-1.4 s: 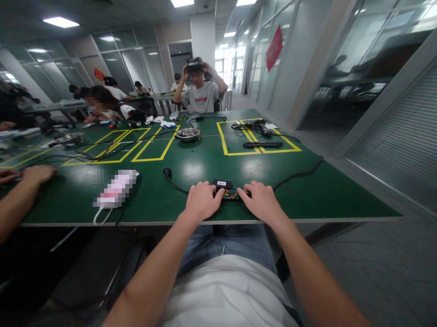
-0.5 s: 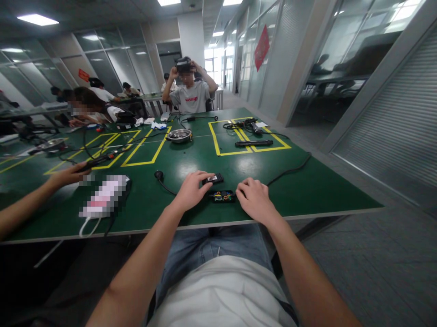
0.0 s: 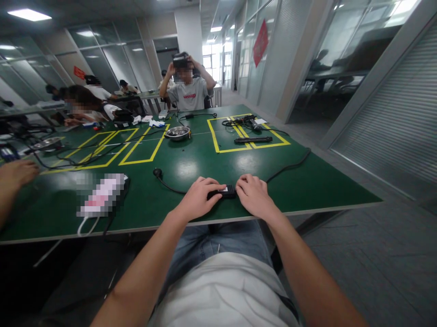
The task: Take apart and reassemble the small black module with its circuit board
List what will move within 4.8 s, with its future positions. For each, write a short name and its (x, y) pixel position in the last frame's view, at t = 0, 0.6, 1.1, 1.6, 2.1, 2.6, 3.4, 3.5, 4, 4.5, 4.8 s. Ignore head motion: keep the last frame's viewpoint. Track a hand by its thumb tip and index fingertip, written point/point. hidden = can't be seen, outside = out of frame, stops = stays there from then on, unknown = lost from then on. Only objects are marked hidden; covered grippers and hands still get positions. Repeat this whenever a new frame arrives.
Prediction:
black module cover with white label: (223, 191) (213, 181) (214, 180) (214, 180) (214, 180) (210, 181) (224, 191) (224, 191) (216, 182) stops
left hand: (221, 194)/(227, 189) (209, 181)/(211, 182) (216, 185)/(208, 193) (217, 187)/(209, 194) (217, 190)/(209, 198) (209, 183)/(211, 178) (218, 194)/(225, 190) (219, 194)/(225, 191) (211, 182)/(212, 182) (215, 186)/(207, 195) (212, 185)/(210, 186)
right hand: (237, 186)/(233, 190) (232, 184)/(234, 193) (228, 184)/(237, 193) (228, 186)/(237, 194) (228, 188)/(238, 196) (236, 185)/(236, 192) (238, 184)/(234, 188) (238, 184)/(234, 188) (230, 184)/(236, 194) (228, 185)/(236, 193) (232, 184)/(236, 193)

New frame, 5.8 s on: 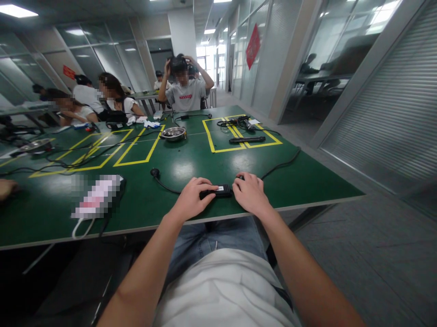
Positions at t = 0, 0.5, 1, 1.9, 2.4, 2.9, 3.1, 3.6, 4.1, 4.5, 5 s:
black module cover with white label: (219, 190) (207, 180) (206, 180) (218, 189) (210, 182) (211, 182) (211, 182) (205, 181) (218, 188) (218, 189) (211, 181)
left hand: (213, 193)/(218, 189) (206, 182)/(202, 187) (208, 186)/(200, 195) (214, 192)/(220, 189) (205, 182)/(210, 181) (206, 182)/(200, 192) (207, 184)/(200, 194) (204, 183)/(205, 178) (213, 191)/(220, 188) (212, 193)/(218, 189) (206, 181)/(207, 180)
right hand: (234, 183)/(231, 188) (226, 184)/(232, 192) (225, 184)/(232, 191) (233, 183)/(230, 186) (227, 183)/(230, 190) (223, 183)/(230, 190) (224, 184)/(230, 191) (232, 183)/(230, 188) (232, 182)/(230, 187) (231, 183)/(230, 188) (224, 186)/(232, 192)

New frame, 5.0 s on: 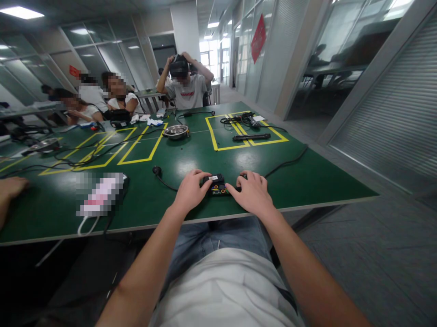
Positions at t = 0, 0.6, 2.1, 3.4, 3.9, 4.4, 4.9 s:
black module cover with white label: (214, 179) (214, 179) (221, 188) (216, 179) (216, 179) (213, 178) (222, 187)
left hand: (209, 180)/(210, 179) (210, 184)/(202, 193) (213, 192)/(223, 188) (211, 185)/(202, 190) (210, 183)/(207, 179) (210, 181)/(211, 175) (219, 191)/(225, 186)
right hand: (228, 184)/(236, 190) (226, 184)/(236, 190) (236, 182)/(233, 186) (225, 184)/(235, 190) (233, 182)/(236, 189) (236, 183)/(236, 189) (237, 181)/(234, 185)

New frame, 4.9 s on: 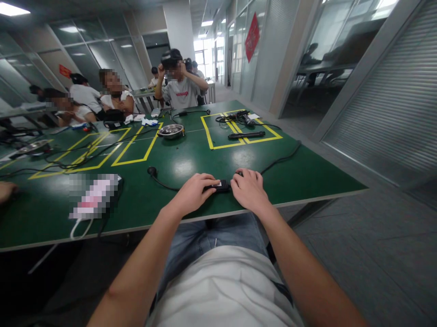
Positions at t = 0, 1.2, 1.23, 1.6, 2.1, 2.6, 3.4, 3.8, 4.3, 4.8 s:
black module cover with white label: (218, 185) (208, 176) (208, 176) (208, 176) (208, 176) (207, 175) (210, 178) (206, 176) stops
left hand: (215, 189)/(221, 184) (203, 180)/(197, 188) (203, 180)/(197, 188) (204, 180)/(197, 189) (204, 182)/(196, 187) (206, 179)/(211, 173) (208, 177)/(214, 174) (202, 180)/(196, 187) (202, 179)/(196, 190) (204, 179)/(198, 192)
right hand: (233, 179)/(230, 183) (223, 179)/(231, 185) (223, 179)/(231, 185) (224, 179)/(231, 186) (224, 179)/(230, 186) (231, 179)/(230, 185) (230, 178)/(230, 185) (223, 181)/(231, 187) (226, 179)/(232, 186) (227, 178)/(232, 185)

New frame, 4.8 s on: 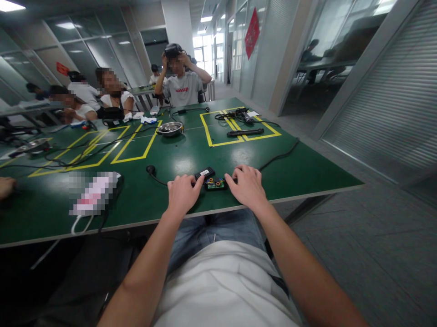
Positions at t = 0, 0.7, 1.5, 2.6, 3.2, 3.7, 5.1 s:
black module cover with white label: (205, 174) (205, 174) (213, 182) (206, 176) (209, 172) stops
left hand: (202, 177)/(196, 189) (203, 178)/(198, 192) (212, 185)/(217, 176) (200, 177)/(203, 176) (204, 180)/(197, 189) (202, 179)/(200, 178) (203, 175)/(204, 172)

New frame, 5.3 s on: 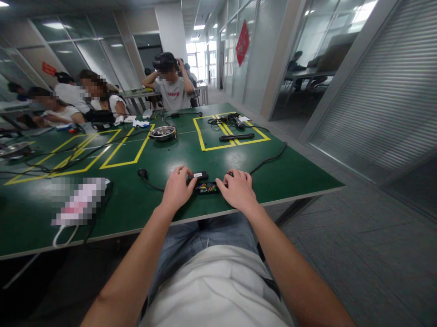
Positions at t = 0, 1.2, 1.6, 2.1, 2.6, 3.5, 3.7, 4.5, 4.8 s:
black module cover with white label: (198, 176) (206, 176) (209, 184) (198, 175) (202, 177) (194, 179) (199, 178) (209, 185) (198, 175)
left hand: (195, 179)/(193, 178) (202, 182)/(206, 174) (206, 189)/(210, 181) (193, 179)/(195, 177) (199, 181)/(193, 190) (193, 177)/(193, 176) (198, 179)/(199, 177) (205, 188)/(211, 184) (195, 179)/(200, 175)

